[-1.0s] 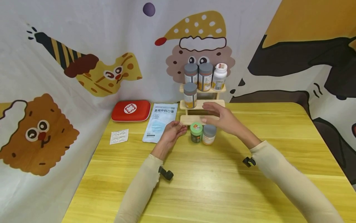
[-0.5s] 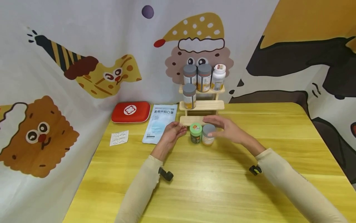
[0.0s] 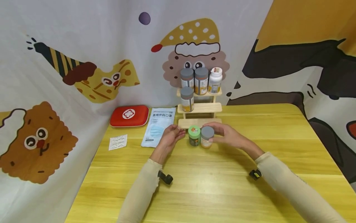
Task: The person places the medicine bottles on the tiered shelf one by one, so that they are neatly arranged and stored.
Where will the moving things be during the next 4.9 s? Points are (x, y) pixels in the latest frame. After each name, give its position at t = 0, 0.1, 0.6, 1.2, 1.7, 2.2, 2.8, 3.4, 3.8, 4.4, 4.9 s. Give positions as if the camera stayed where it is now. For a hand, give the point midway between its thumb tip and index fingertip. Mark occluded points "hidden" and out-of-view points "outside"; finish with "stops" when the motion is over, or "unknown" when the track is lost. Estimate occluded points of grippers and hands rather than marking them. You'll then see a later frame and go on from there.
gray-capped medicine bottle: (207, 136) (207, 137) (207, 137) (209, 131) (208, 118) (206, 102) (201, 99) stops
right hand: (207, 133) (207, 134) (207, 134) (210, 127) (209, 113) (207, 97) (203, 95) (204, 93) (204, 95) (209, 104) (206, 119)

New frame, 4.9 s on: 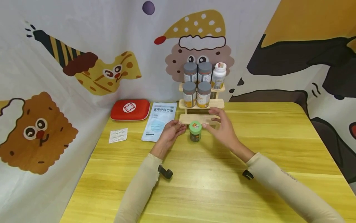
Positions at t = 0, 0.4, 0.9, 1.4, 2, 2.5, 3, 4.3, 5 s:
green-capped medicine bottle: (195, 131) (195, 131) (195, 132) (195, 131) (195, 132) (201, 124) (209, 113) (218, 94) (218, 94)
right hand: (208, 116) (202, 123) (196, 127) (194, 129) (194, 129) (201, 119) (210, 107) (221, 88) (221, 90)

